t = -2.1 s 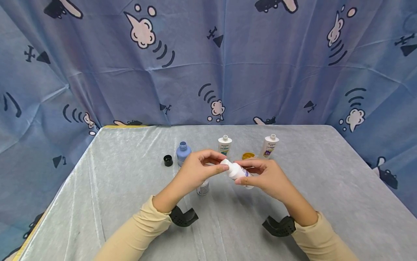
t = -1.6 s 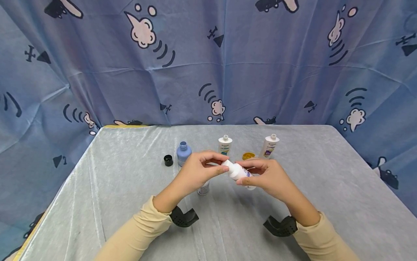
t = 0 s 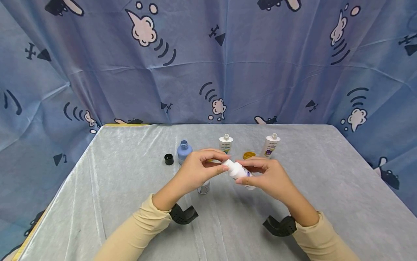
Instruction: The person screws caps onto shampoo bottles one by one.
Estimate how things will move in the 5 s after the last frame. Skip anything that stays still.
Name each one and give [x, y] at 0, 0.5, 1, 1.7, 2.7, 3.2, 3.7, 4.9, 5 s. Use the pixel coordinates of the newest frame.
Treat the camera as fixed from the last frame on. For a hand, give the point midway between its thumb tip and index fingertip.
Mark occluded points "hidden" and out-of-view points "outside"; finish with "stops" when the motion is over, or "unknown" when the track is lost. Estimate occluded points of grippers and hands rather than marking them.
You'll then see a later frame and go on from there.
white bottle with purple label: [242, 174] [241, 173] [241, 174] [242, 174] [241, 171] [243, 174] [255, 168] [257, 180] [257, 180]
white screw cap: [229, 165] [227, 163] [227, 164] [229, 165] [228, 162] [231, 159] [254, 154] [260, 168] [260, 168]
left hand: [237, 164] [236, 162] [235, 163] [236, 164] [237, 164] [242, 162] [264, 156] [270, 168] [270, 169]
right hand: [243, 171] [242, 171] [242, 171] [242, 172] [243, 171] [245, 171] [260, 165] [264, 175] [264, 175]

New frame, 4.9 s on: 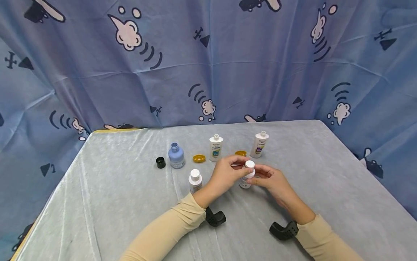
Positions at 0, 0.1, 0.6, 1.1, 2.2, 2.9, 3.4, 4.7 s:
left hand: [259, 165] [259, 166] [259, 166] [247, 152] [178, 138] [170, 149] [169, 156] [170, 161]
right hand: [254, 172] [254, 172] [254, 173] [258, 163] [199, 148] [188, 150] [185, 152] [182, 154]

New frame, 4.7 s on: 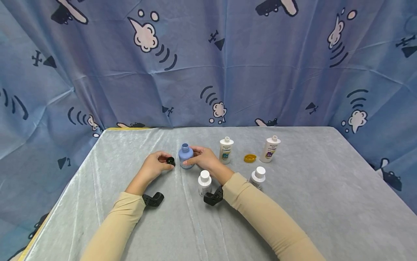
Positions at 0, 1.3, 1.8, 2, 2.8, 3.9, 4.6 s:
blue bottle: [186, 157] [222, 149] [232, 157] [232, 161] [231, 168] [229, 172] [229, 175]
black screw cap: [171, 162] [188, 149] [200, 148] [205, 148] [211, 149] [211, 151] [216, 158]
left hand: [180, 162] [196, 149] [208, 148] [213, 148] [217, 149] [216, 149] [224, 157]
right hand: [192, 155] [228, 147] [238, 155] [237, 159] [236, 166] [233, 169] [232, 171]

